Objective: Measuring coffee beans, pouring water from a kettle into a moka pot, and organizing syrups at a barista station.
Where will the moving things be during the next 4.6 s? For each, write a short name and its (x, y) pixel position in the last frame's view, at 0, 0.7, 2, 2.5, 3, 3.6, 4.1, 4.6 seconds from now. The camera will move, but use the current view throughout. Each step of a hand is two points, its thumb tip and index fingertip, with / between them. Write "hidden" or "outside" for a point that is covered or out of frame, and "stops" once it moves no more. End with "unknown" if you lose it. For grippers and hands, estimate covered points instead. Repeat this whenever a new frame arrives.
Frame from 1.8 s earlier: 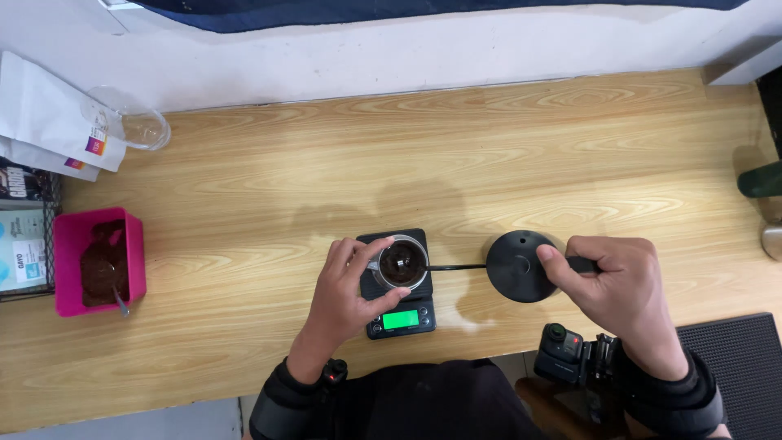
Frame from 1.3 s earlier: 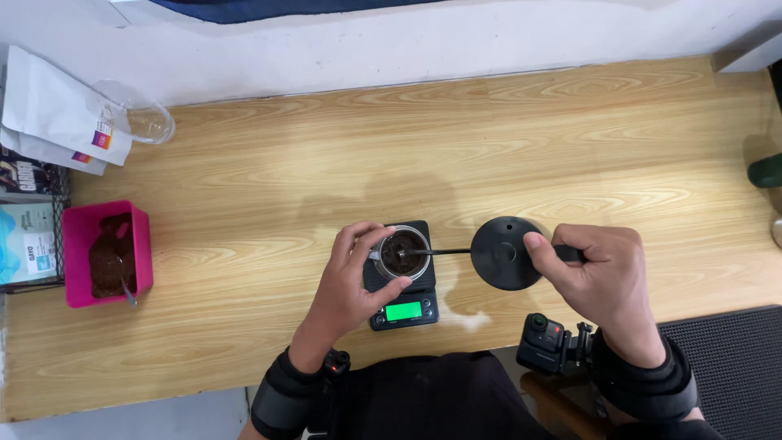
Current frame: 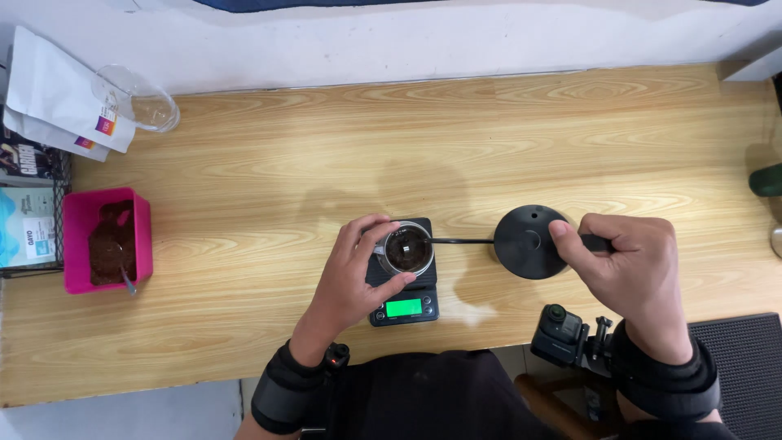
black gooseneck kettle: (533, 242) (538, 240) (603, 223) (583, 233) (556, 273) (532, 281) (510, 274) (500, 269)
left hand: (415, 279)/(396, 227) (416, 285)/(387, 219) (384, 263)/(375, 253) (383, 269)/(375, 258) (401, 292)/(383, 252) (412, 305)/(390, 240) (411, 301)/(392, 239) (410, 290)/(392, 234)
right hand: (556, 223)/(582, 260) (568, 221)/(579, 252) (681, 216)/(651, 264) (634, 223)/(625, 256) (587, 262)/(597, 289) (558, 265)/(579, 297) (532, 255)/(559, 287) (521, 251)/(552, 281)

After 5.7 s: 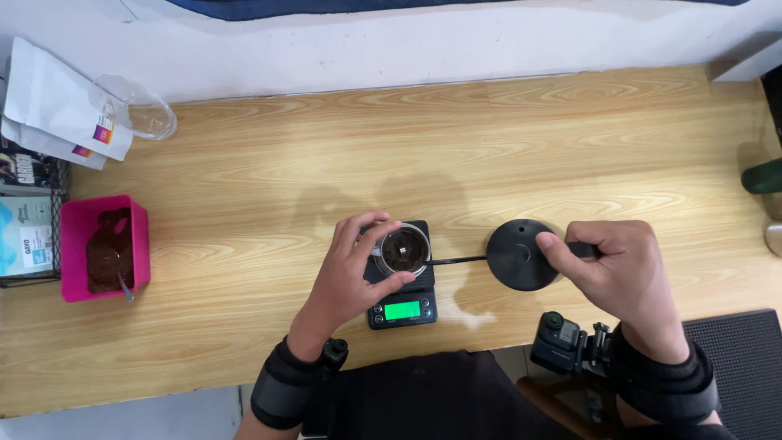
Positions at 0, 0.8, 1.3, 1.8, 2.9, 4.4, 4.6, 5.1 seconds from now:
black gooseneck kettle: (523, 254) (529, 238) (501, 249) (515, 240) (495, 249) (498, 253) (488, 236) (521, 254)
right hand: (543, 236)/(572, 266) (549, 224)/(573, 255) (520, 233)/(549, 263) (538, 223)/(558, 258) (513, 235)/(543, 262) (515, 238)/(543, 261) (505, 223)/(529, 247) (540, 236)/(563, 267)

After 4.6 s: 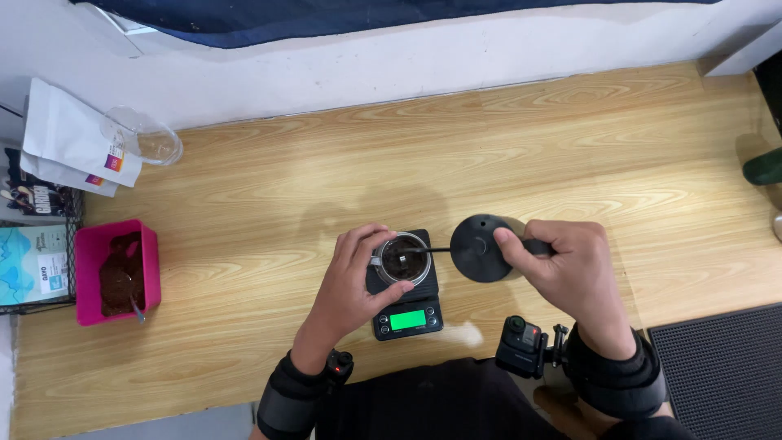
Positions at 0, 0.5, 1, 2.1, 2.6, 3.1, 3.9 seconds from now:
black gooseneck kettle: (486, 247) (519, 266) (600, 240) (578, 223) (563, 230) (577, 255) (577, 255)
left hand: (413, 287)/(394, 236) (413, 291)/(394, 240) (413, 298)/(385, 231) (355, 302)/(350, 304) unknown
right hand: (502, 233)/(526, 257) (538, 247)/(562, 278) (705, 234)/(651, 217) (607, 225)/(583, 236) (579, 234)/(570, 251) (637, 259)/(645, 259) outside

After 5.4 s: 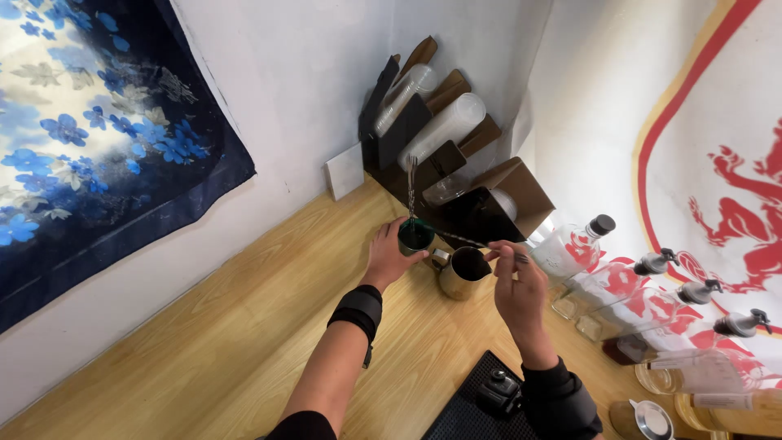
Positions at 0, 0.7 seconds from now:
long metal bar spoon: (470, 242) (530, 246)
left hand: (427, 254)/(406, 216) (407, 264)/(386, 242)
right hand: (505, 246)/(494, 245) (614, 288)/(577, 279)

